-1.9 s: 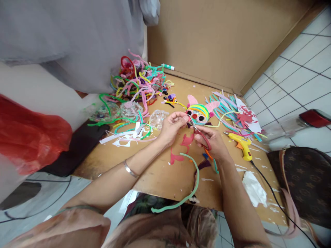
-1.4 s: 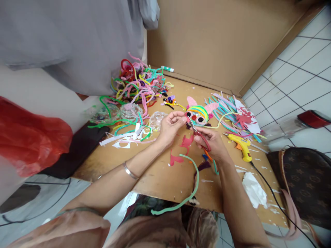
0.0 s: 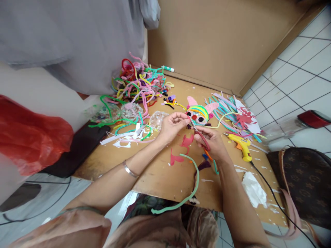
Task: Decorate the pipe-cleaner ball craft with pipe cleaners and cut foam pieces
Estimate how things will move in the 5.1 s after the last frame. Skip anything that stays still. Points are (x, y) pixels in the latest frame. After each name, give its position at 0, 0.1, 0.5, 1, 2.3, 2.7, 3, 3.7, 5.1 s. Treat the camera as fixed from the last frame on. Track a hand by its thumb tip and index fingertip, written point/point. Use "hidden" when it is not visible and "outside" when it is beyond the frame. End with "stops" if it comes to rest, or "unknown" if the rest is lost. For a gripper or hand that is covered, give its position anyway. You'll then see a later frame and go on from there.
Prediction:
red-handled scissors: (198, 133) (198, 133) (198, 134) (187, 141) (187, 148) stops
small pink foam cutout: (187, 121) (187, 121) (187, 122) (181, 117) (192, 128) (193, 130) (194, 130) (193, 131) hidden
small pink foam cutout: hidden hidden hidden hidden hidden (197, 132) (200, 131) (196, 132) (207, 123)
left hand: (193, 121)/(187, 120) (193, 121)/(187, 120) (193, 122)/(187, 120) (185, 117)/(181, 111) (197, 129)/(193, 126) (197, 131)/(192, 127) (196, 132)/(191, 126) (194, 133)/(194, 136) (203, 121)/(205, 119)
right hand: (193, 137)/(190, 129) (192, 137)/(190, 129) (192, 137)/(190, 129) (186, 147)/(186, 141) (194, 131)/(193, 131) (195, 131)/(195, 132) (198, 131)/(198, 134) (194, 130)/(194, 133) (206, 123)/(208, 125)

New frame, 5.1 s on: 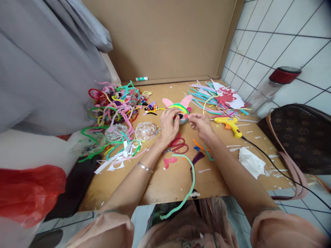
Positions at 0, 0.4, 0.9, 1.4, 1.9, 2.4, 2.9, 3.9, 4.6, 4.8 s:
right hand: (186, 117)/(189, 118) (184, 118)/(187, 119) (185, 118)/(186, 120) (185, 118)/(186, 120) (188, 119)/(190, 119) (185, 119)/(187, 120) (188, 118)/(185, 118) (184, 116)/(190, 100) stops

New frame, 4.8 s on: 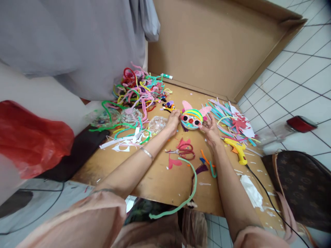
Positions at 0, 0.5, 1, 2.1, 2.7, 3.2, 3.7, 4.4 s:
striped pipe-cleaner ball with face and pink ears: (192, 119) (197, 123) stops
small pink foam cutout: (180, 118) (187, 123) stops
small pink foam cutout: (204, 123) (210, 126) (210, 126) (210, 128) (208, 131) stops
left hand: (179, 111)/(181, 112) (191, 125)/(186, 118) (192, 125)/(186, 120) (190, 125)/(187, 120) (192, 125)/(186, 120) (191, 124)/(185, 120) (190, 124)/(185, 121) (192, 128)/(188, 124)
right hand: (198, 126)/(208, 112) (205, 130)/(212, 115) (206, 130)/(212, 116) (206, 131)/(213, 118) (205, 131)/(213, 118) (205, 131)/(213, 118) (205, 130)/(213, 121) (204, 130)/(208, 130)

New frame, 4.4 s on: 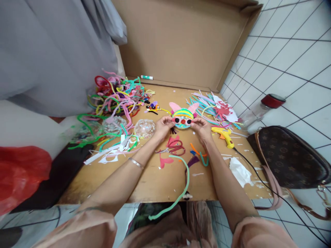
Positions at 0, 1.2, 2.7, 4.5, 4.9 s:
small pink foam cutout: (173, 121) (169, 124) (180, 132) (175, 131) (168, 123)
small pink foam cutout: (192, 123) (201, 123) hidden hidden hidden
left hand: (177, 124)/(172, 120) (169, 124)/(166, 122) (181, 134)/(181, 134) (178, 130)/(176, 131) (171, 123)/(166, 125)
right hand: (189, 124)/(193, 122) (198, 123)/(199, 121) (182, 134)/(183, 132) (188, 137)/(187, 140) (173, 151)/(169, 150)

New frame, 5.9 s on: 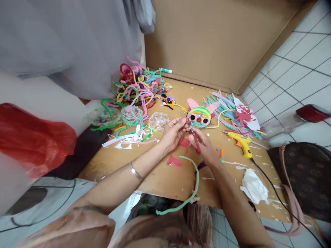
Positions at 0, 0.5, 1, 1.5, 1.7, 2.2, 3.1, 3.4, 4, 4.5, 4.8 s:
small pink foam cutout: (186, 120) (186, 122) (186, 122) (187, 122) (187, 121) (186, 121) (186, 121) (186, 120) (189, 123) (190, 126) (190, 126)
left hand: (188, 118)/(186, 122) (189, 120)/(186, 123) (190, 120)/(188, 124) (190, 120)/(188, 124) (191, 120)/(188, 124) (191, 121)/(186, 121) (191, 120)/(187, 120) (190, 119)/(185, 120) (193, 123)/(188, 124) (194, 127)/(189, 125) (194, 129)/(190, 125)
right hand: (188, 135)/(185, 131) (187, 135)/(183, 132) (187, 136)/(184, 131) (187, 137)/(185, 132) (188, 137)/(186, 133) (188, 139)/(188, 134) (188, 139)/(188, 134) (189, 137)/(187, 134) (191, 136)/(188, 134) (193, 139)/(191, 137) (194, 140)/(191, 137)

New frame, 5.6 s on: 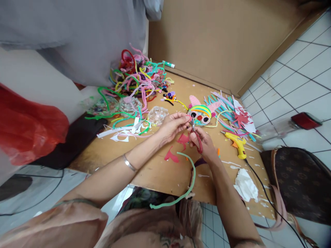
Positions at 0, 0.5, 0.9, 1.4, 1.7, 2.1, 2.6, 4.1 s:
left hand: (192, 118)/(187, 119) (193, 118)/(187, 120) (193, 119)/(188, 121) (194, 120)/(188, 120) (194, 120)/(189, 121) (194, 122)/(189, 121) (193, 126)/(187, 121) (190, 125)/(188, 118)
right hand: (190, 133)/(187, 132) (189, 133)/(187, 133) (189, 134)/(187, 132) (190, 135)/(189, 134) (190, 136)/(190, 134) (190, 140)/(192, 136) (191, 142)/(192, 138) (189, 140)/(190, 134)

